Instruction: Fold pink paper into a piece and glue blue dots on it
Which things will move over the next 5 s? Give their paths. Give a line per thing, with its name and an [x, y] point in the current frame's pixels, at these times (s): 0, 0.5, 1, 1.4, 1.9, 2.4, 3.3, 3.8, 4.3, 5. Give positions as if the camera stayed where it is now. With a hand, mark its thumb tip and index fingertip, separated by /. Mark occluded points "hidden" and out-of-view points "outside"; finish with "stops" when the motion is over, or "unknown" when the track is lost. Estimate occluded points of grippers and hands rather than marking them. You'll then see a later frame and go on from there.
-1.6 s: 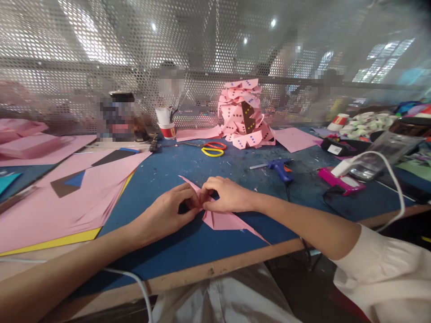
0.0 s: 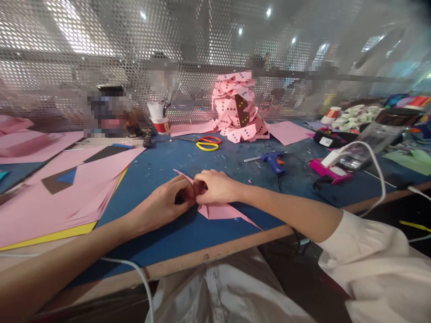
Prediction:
left hand: [193, 199]/[191, 200] [195, 200]/[194, 203] [188, 208]/[195, 208] [187, 210]/[191, 212] [188, 209]/[192, 210] [187, 210]/[192, 211] [187, 210]/[194, 210] stops

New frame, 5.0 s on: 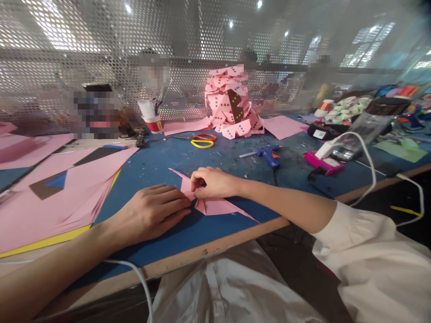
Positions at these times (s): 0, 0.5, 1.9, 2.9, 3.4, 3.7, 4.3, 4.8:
folded pink paper piece: [204, 202] [204, 202] [204, 202] [204, 199] [202, 200] [201, 200] [197, 187] [197, 184]
left hand: [184, 210]/[194, 208] [187, 207]/[193, 207] [184, 214]/[189, 211] [180, 197]/[188, 193] [180, 194]/[188, 189] [179, 191]/[180, 190] [177, 185]/[177, 187] [175, 182]/[176, 185]
right hand: [195, 195]/[194, 192] [196, 195]/[193, 192] [196, 196]/[194, 191] [199, 190]/[202, 188] [196, 192]/[200, 189] [196, 191]/[200, 191] [197, 179]/[203, 181] [199, 174]/[208, 176]

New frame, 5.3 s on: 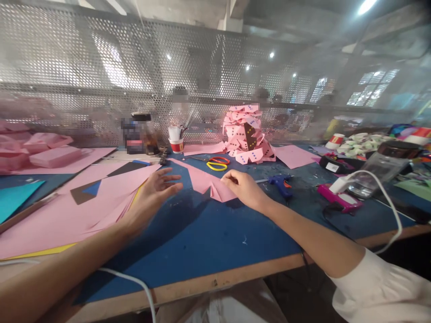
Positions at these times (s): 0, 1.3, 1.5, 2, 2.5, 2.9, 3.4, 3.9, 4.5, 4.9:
folded pink paper piece: [211, 184] [195, 201] [195, 201] [198, 198] [198, 199] [197, 199] [194, 205] [191, 204] [194, 207] [199, 214]
left hand: [183, 185]/[177, 169] [185, 189]/[182, 193] [184, 188]/[182, 194] [189, 190]/[186, 195] [192, 194]/[191, 193] [192, 194]/[188, 191] [190, 193]/[187, 193] [188, 193]/[181, 192] [184, 193]/[183, 178] [195, 213]/[203, 212]
right hand: [222, 180]/[222, 184] [209, 201]/[208, 199] [209, 200]/[207, 196] [211, 196]/[209, 192] [211, 198]/[207, 198] [212, 197]/[206, 198] [210, 204]/[204, 205] [212, 207]/[201, 208] [211, 218]/[202, 216] [210, 226]/[205, 221]

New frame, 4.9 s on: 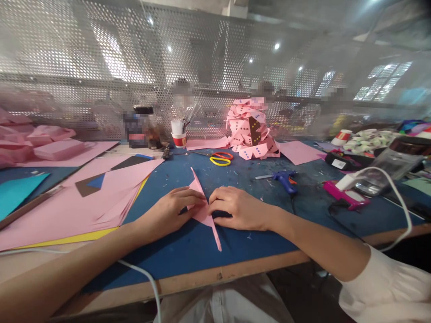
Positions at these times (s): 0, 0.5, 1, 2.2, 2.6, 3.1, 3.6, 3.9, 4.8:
right hand: [215, 220]/[209, 215] [215, 224]/[214, 220] [213, 221]/[213, 220] [210, 210]/[215, 211] [209, 211]/[213, 210] [210, 212]/[214, 209] [210, 212]/[214, 209] [211, 212]/[213, 209] [216, 214]/[213, 210]

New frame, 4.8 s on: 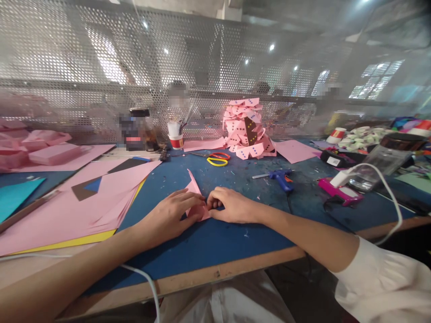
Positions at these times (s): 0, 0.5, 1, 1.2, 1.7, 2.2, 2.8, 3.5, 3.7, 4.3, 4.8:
right hand: [213, 214]/[211, 210] [211, 216]/[210, 210] [210, 217]/[210, 210] [212, 216]/[211, 211] [210, 216]/[211, 210] [211, 211]/[211, 209] [210, 215]/[211, 210] [203, 220]/[210, 209] [201, 222]/[210, 208] [210, 216]/[211, 210] [212, 216]/[211, 210]

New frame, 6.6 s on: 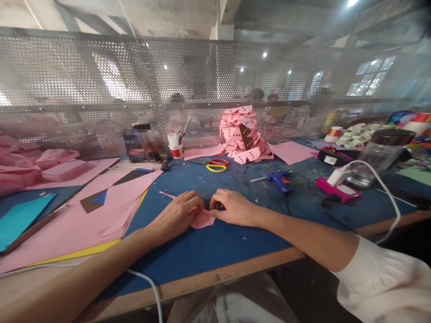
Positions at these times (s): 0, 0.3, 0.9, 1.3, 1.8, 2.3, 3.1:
folded pink paper piece: [201, 217] [202, 216] [200, 206] [196, 213] [197, 220] [198, 218] [199, 212]
left hand: [198, 205]/[202, 212] [199, 205]/[203, 210] [198, 200]/[200, 200] [200, 202]/[200, 205] [205, 206]/[205, 209] [203, 204]/[203, 209] [200, 201]/[199, 208]
right hand: [211, 213]/[214, 211] [211, 209]/[214, 209] [212, 195]/[213, 196] [209, 193]/[212, 195] [208, 197]/[212, 199] [212, 184]/[222, 197] [215, 181]/[222, 195]

